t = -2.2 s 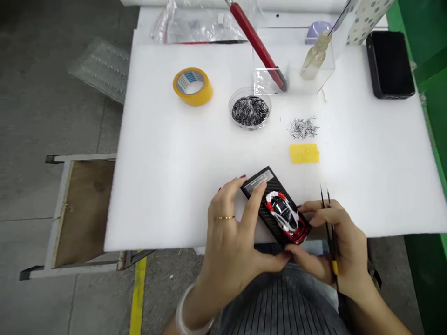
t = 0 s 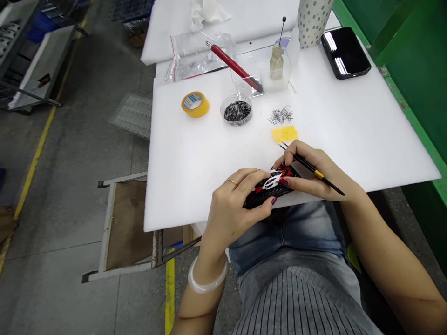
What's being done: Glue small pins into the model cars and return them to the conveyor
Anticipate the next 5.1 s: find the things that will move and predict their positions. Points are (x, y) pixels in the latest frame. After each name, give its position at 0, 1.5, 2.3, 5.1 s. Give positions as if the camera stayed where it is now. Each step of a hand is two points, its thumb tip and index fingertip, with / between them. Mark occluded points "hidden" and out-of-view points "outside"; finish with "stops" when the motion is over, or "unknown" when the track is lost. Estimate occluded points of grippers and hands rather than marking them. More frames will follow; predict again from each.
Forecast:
red and white model car on black base: (272, 184) (272, 184) (270, 190) outside
black tweezers with yellow band: (312, 168) (311, 169) (311, 177) outside
left hand: (267, 193)/(270, 177) (270, 193)/(270, 178) (264, 205)/(249, 176) unknown
right hand: (279, 185)/(291, 169) (279, 182)/(289, 169) (283, 189)/(291, 174) outside

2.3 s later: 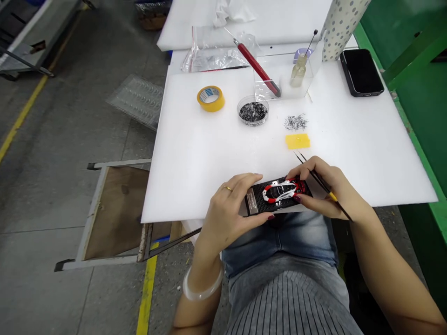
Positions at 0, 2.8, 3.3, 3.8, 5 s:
red and white model car on black base: (278, 195) outside hidden hidden hidden
red and white model car on black base: outside outside outside outside (275, 182)
black tweezers with yellow band: (325, 187) outside outside outside (402, 92)
glue needle with round black head: (310, 44) (310, 44) (310, 44) hidden (363, 68)
right hand: (295, 195)/(305, 181) outside outside outside (350, 62)/(354, 83)

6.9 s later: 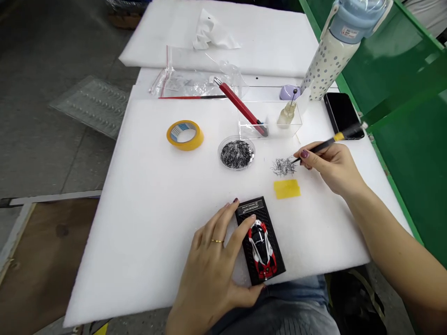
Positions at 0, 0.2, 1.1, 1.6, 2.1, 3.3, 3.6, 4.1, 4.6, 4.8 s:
red and white model car on black base: (260, 242) (260, 242) (261, 242) (261, 253) (261, 253) (261, 253) (261, 253) (261, 253) (261, 238) (261, 239)
black tweezers with yellow band: (328, 142) (320, 143) (321, 145) (348, 200) (360, 213) (377, 252) (383, 261) (377, 235) (338, 208) (337, 208)
tiny black pin: hidden hidden hidden (272, 222) (280, 230) (293, 256) (293, 259) (300, 229) (288, 188) (288, 188)
left hand: (256, 270)/(252, 217) (257, 272)/(251, 218) (259, 273)/(251, 218) (292, 267)/(266, 218) (299, 274)/(274, 225) (282, 255)/(296, 264) (282, 254)/(293, 263) (261, 248)/(262, 232) (261, 287)/(261, 217) (260, 278)/(260, 218)
right hand: (295, 154)/(296, 154) (288, 155)/(301, 157) (289, 156)/(303, 157) (293, 215)/(311, 207) (302, 224)/(319, 218) (332, 249)/(343, 249) (332, 253)/(342, 254) (332, 229)/(343, 230) (300, 191)/(311, 200) (299, 191)/(311, 200)

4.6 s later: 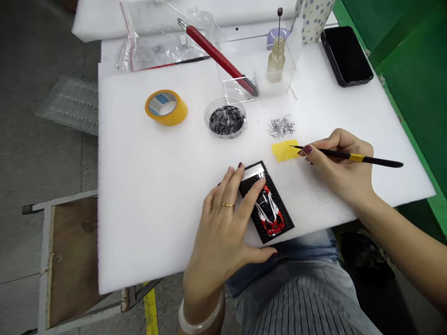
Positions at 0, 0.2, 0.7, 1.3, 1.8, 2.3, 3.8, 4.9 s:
red and white model car on black base: (266, 203) (267, 204) (270, 208) (273, 204) (272, 204) (272, 204) (272, 203) (276, 199)
black tweezers with yellow band: (346, 155) (345, 156) (360, 167) (341, 229) (333, 230) (331, 229) (324, 228) hidden
tiny black pin: (288, 146) (289, 146) (294, 150) (280, 193) hidden hidden hidden hidden
left hand: (273, 246)/(262, 180) (271, 239)/(262, 181) (279, 245)/(255, 182) (306, 248)/(254, 179) (310, 246)/(257, 179) (312, 254)/(256, 180) (307, 246)/(256, 180) (308, 240)/(252, 176)
right hand: (301, 147)/(315, 154) (301, 147)/(315, 155) (313, 155)/(327, 163) (301, 217)/(326, 230) (294, 215)/(316, 233) (294, 217)/(300, 231) (290, 212)/(298, 234) unknown

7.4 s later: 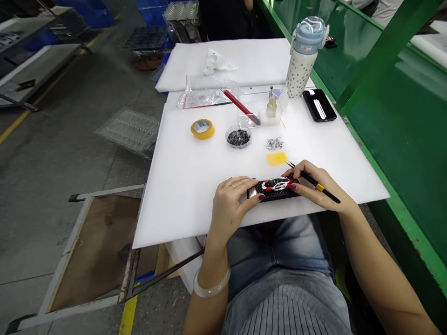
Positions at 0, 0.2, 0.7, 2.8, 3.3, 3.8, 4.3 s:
red and white model car on black base: (275, 188) (274, 188) (404, 168) (426, 198) (426, 198) (426, 198) hidden
black tweezers with yellow band: (314, 182) (312, 181) hidden (381, 330) (375, 183) (303, 122) (303, 125)
left hand: (264, 192)/(261, 182) (264, 194)/(259, 179) (253, 199)/(249, 187) unknown
right hand: (290, 185)/(296, 181) (291, 186)/(299, 179) (415, 172)/(438, 176) (337, 305)/(337, 300) (366, 172)/(324, 174) (283, 132)/(290, 136) (285, 134)/(291, 137)

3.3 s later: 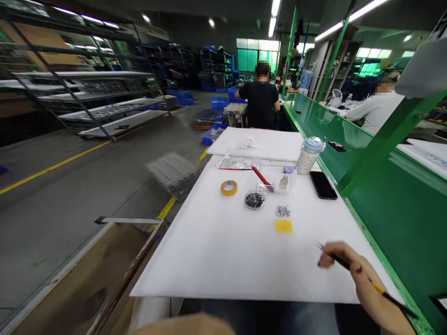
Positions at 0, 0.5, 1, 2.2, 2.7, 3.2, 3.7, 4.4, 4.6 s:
black tweezers with yellow band: (365, 277) (307, 199) (306, 201) (309, 201) (308, 200) (311, 199) (311, 210) (316, 208) (316, 211)
right hand: (353, 263)/(322, 255) (290, 203)/(296, 208) (292, 206)/(296, 209) (295, 203)/(301, 207) (294, 203)/(301, 205) (296, 197)/(304, 203) (291, 210)/(302, 217) (301, 206)/(311, 208) (300, 208)/(311, 212)

